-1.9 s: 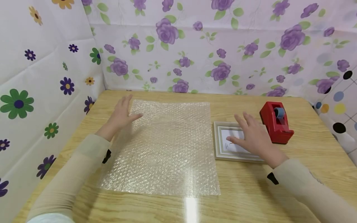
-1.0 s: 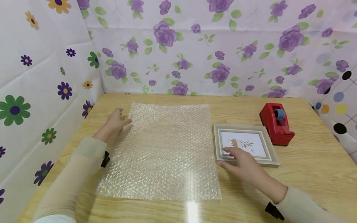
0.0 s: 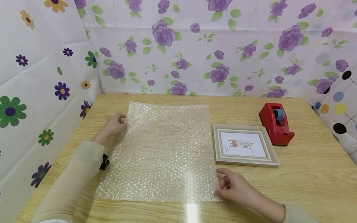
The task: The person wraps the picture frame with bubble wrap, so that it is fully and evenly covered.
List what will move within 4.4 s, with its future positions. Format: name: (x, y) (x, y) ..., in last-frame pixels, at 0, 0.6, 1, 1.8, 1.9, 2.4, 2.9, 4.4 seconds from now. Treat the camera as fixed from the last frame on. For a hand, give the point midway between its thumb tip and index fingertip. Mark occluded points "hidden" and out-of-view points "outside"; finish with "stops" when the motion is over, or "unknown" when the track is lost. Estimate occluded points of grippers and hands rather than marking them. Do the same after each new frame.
clear bubble wrap sheet: (164, 149) (163, 152) (162, 155) (164, 153) (165, 153) (170, 154) (173, 154) (176, 155)
left hand: (126, 120) (122, 126) (119, 131) (112, 122) (112, 122) (110, 131) (109, 139) (113, 139)
right hand: (211, 179) (214, 180) (217, 173) (225, 153) (226, 150) (229, 139) (231, 133) (252, 138)

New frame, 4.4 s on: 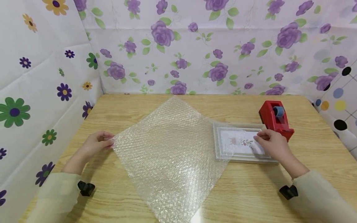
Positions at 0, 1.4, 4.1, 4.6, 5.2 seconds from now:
clear bubble wrap sheet: (176, 153) (176, 153) (183, 152) (190, 153) (199, 154)
beige picture frame: (243, 142) (244, 142) hidden hidden (219, 127)
left hand: (114, 138) (115, 137) (120, 136) (127, 137) (136, 138)
right hand: (251, 136) (269, 147) unknown

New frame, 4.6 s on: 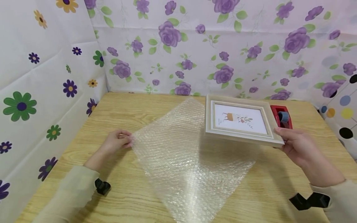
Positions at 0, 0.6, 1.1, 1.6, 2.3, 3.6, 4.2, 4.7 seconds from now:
clear bubble wrap sheet: (193, 155) (202, 156) stops
beige picture frame: hidden (224, 129) (222, 128) (214, 130) (206, 144) (204, 145) stops
left hand: (131, 136) (140, 137) (140, 139) (141, 139) (141, 139) (141, 137) stops

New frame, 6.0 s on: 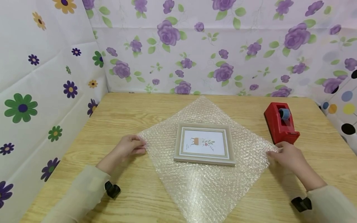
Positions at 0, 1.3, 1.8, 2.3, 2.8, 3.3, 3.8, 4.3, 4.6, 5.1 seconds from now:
left hand: (144, 141) (148, 133) (150, 133) (150, 133) (150, 134) (152, 135) (156, 130) (166, 128) (174, 129) (183, 131)
right hand: (268, 149) (250, 138) (238, 134) (223, 139) (218, 142) (218, 145) (219, 144) (221, 144) (221, 143) (224, 138)

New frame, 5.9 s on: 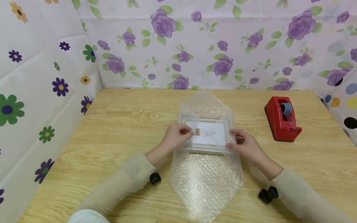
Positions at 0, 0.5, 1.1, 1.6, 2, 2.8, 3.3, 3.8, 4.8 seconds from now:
clear bubble wrap sheet: (206, 150) (206, 151) (206, 151) (206, 151) (207, 151) (206, 151) (206, 150) (206, 141) (207, 144)
beige picture frame: (206, 134) (206, 134) (206, 134) (206, 134) (206, 134) (206, 134) (206, 134) (206, 134) (207, 150)
left hand: (191, 132) (191, 140) (182, 145) (183, 146) (183, 149) (175, 155) (178, 156) (178, 154) (173, 161)
right hand: (225, 136) (224, 137) (223, 140) (225, 149) (231, 156) (230, 161) (229, 160) (229, 159) (236, 171)

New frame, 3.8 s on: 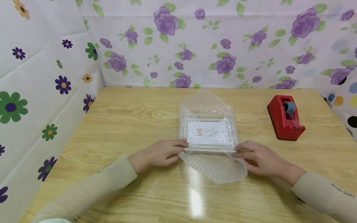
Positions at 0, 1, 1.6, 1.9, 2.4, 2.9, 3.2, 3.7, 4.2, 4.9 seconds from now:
beige picture frame: (208, 134) (210, 148) stops
left hand: (180, 152) (176, 159) (177, 158) (177, 157) (182, 153) (179, 157) (182, 148) (183, 146) (185, 149) (200, 154)
right hand: (232, 158) (239, 170) (236, 171) (237, 164) (234, 158) (232, 158) (232, 158) (230, 154) (226, 150) (225, 152)

